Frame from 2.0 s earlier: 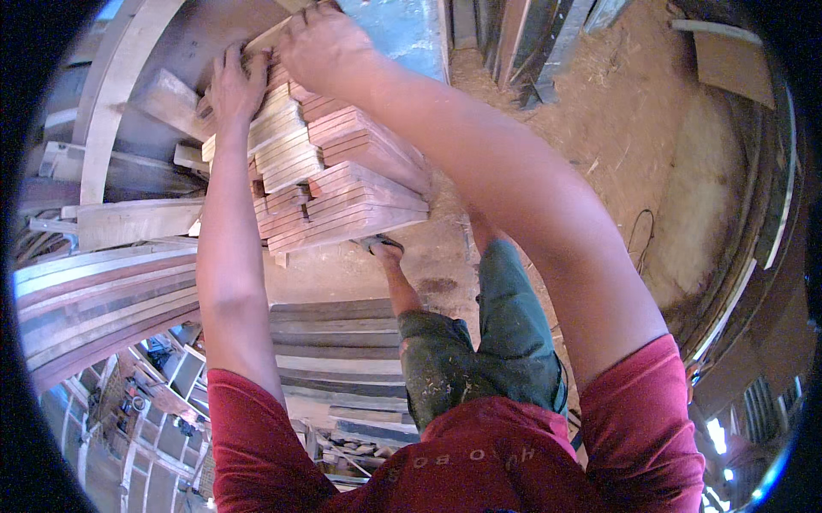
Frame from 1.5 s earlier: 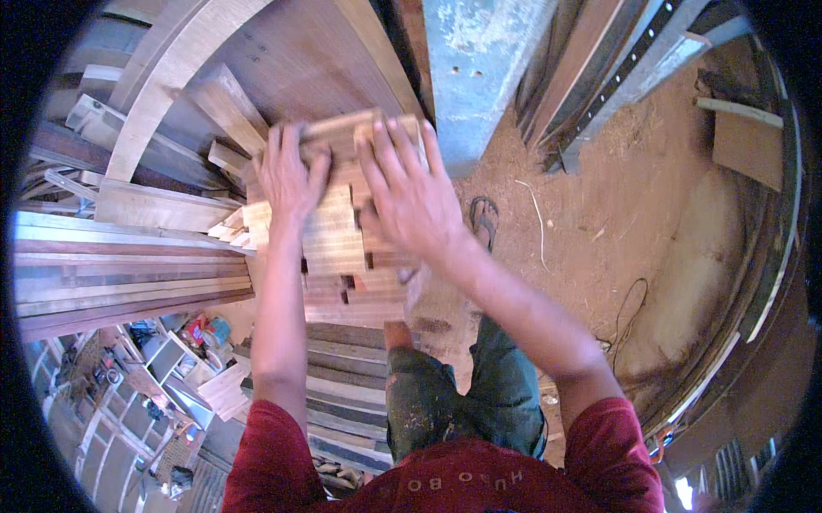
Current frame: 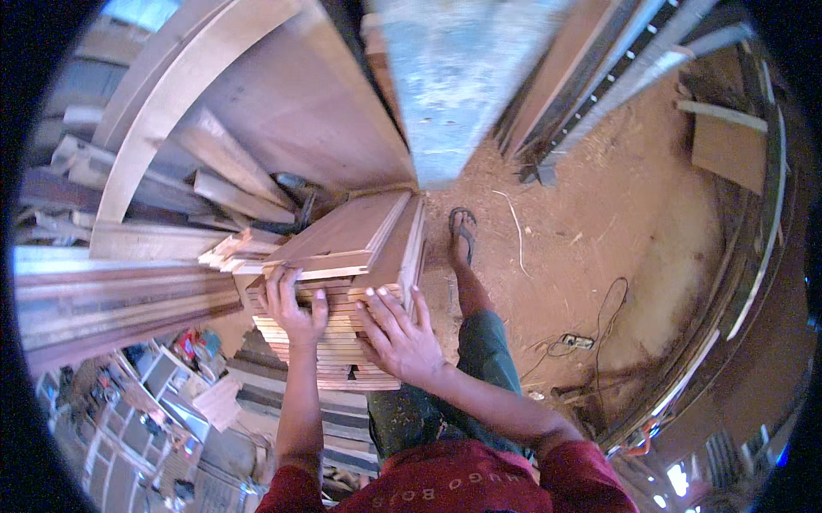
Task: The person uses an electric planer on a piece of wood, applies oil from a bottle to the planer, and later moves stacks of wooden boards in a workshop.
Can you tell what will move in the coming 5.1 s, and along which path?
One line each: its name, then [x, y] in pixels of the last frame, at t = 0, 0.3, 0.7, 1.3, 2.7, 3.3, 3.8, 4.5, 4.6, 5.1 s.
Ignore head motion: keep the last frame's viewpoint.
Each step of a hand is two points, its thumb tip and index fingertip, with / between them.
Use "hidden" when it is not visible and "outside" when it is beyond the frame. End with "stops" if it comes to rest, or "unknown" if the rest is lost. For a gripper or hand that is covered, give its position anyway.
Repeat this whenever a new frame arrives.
stack of short wooden boards: [344, 321] [339, 301] [313, 243] [306, 212] [353, 172] [353, 172] [353, 172] hidden hidden hidden
left hand: [325, 290]/[299, 271] [330, 285]/[290, 255] [292, 207]/[268, 181] [284, 139]/[273, 111] [418, 270]/[400, 252] [424, 436]/[422, 430] [501, 423]/[513, 420] [480, 417]/[475, 415] [476, 414]/[472, 412] [366, 416]/[362, 416]
right hand: [367, 339]/[363, 308] [376, 328]/[366, 294] [342, 262]/[341, 226] [328, 173]/[330, 154] [548, 312]/[548, 310] [515, 268]/[521, 251] [469, 361]/[478, 343] [335, 348]/[340, 333] [311, 345]/[316, 332] [214, 354]/[218, 344]

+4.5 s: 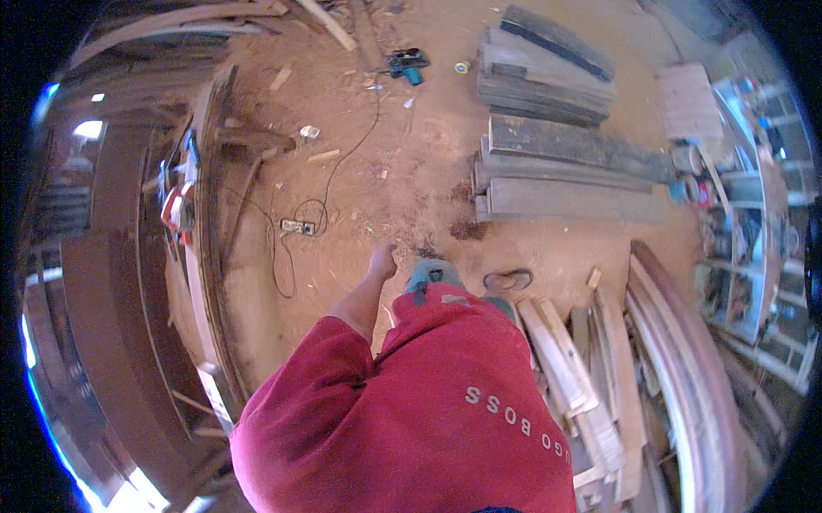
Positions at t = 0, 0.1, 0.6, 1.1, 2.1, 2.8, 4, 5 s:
left hand: [392, 260]/[396, 246] [400, 268]/[402, 255] [521, 255]/[525, 241] [588, 215]/[587, 205] [686, 217]/[675, 209] [695, 230]/[688, 222] [674, 222]/[668, 214] [686, 187]/[681, 186]
right hand: [532, 365]/[527, 372] [550, 361]/[544, 367] [636, 336]/[629, 338] [637, 339]/[630, 345] [676, 310]/[670, 313] [676, 308]/[670, 309] [676, 308]/[673, 311] [723, 272]/[721, 277]

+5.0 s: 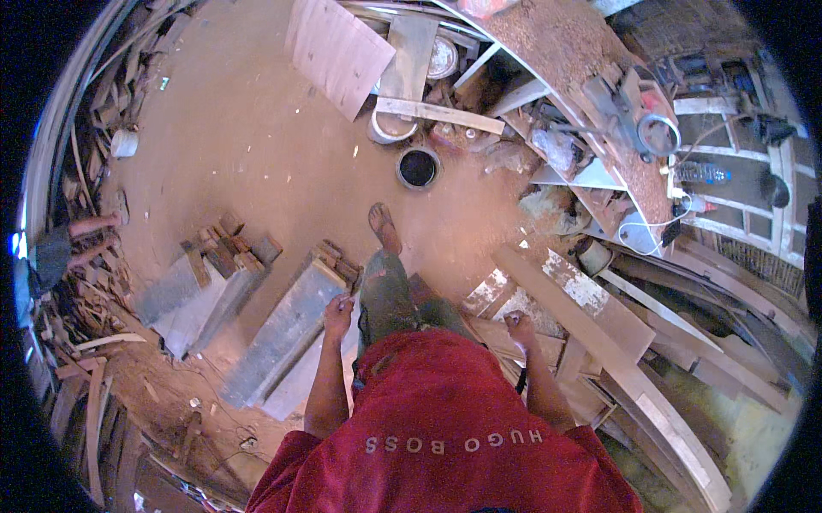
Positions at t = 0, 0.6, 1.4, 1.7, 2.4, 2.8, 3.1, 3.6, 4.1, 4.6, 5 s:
curved pale wooden slat: [439, 114] [439, 114] [443, 110] [447, 116] [439, 131] [409, 147] [411, 145] [440, 141] [440, 148] stops
wide pinkish wooden panel: [338, 54] [338, 54] [338, 54] [338, 54] [338, 54] [338, 54] [338, 54] [338, 54] [338, 54] [323, 45] [323, 47]
left hand: [348, 302]/[346, 298] [330, 264]/[331, 264] [411, 273]/[400, 270] [417, 278]/[405, 273] [421, 282]/[410, 284] [427, 281]/[413, 283] [422, 283]/[407, 284] [418, 263]/[401, 267] [362, 213]/[351, 210] [261, 211]/[263, 214] [264, 206]/[266, 206]
right hand: [502, 315]/[506, 314] [483, 276]/[487, 278] [487, 122]/[484, 124] [493, 129]/[490, 129] [477, 150]/[476, 149] [437, 163]/[446, 153] [450, 166]/[449, 170] [490, 149]/[496, 149] [418, 120]/[425, 111] [361, 57]/[379, 44] [371, 61]/[377, 56]

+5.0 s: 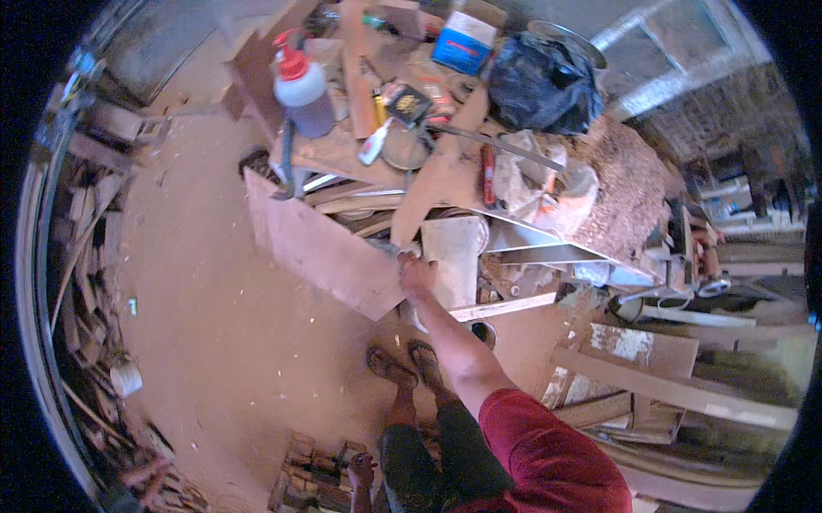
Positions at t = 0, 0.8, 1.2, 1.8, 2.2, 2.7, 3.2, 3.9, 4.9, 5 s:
wide pinkish wooden panel: [321, 249] [293, 290] [299, 290] [300, 273] [312, 249] [324, 237] [328, 265] stops
left hand: [364, 456]/[364, 453] [356, 455]/[358, 453] [375, 461]/[376, 460] [393, 465]/[394, 464] [396, 466]/[396, 465] [380, 460]/[381, 460] [371, 463]/[375, 463] [269, 458]/[276, 455] [150, 438]/[155, 433] [139, 424]/[144, 421]
right hand: [405, 272]/[407, 261] [381, 335]/[373, 324] [383, 333]/[377, 327] [393, 312]/[385, 307] [406, 272]/[401, 263] [423, 252]/[425, 247] [420, 263]/[424, 250] [420, 334]/[422, 334] [112, 351]/[112, 346] [114, 351]/[115, 345]

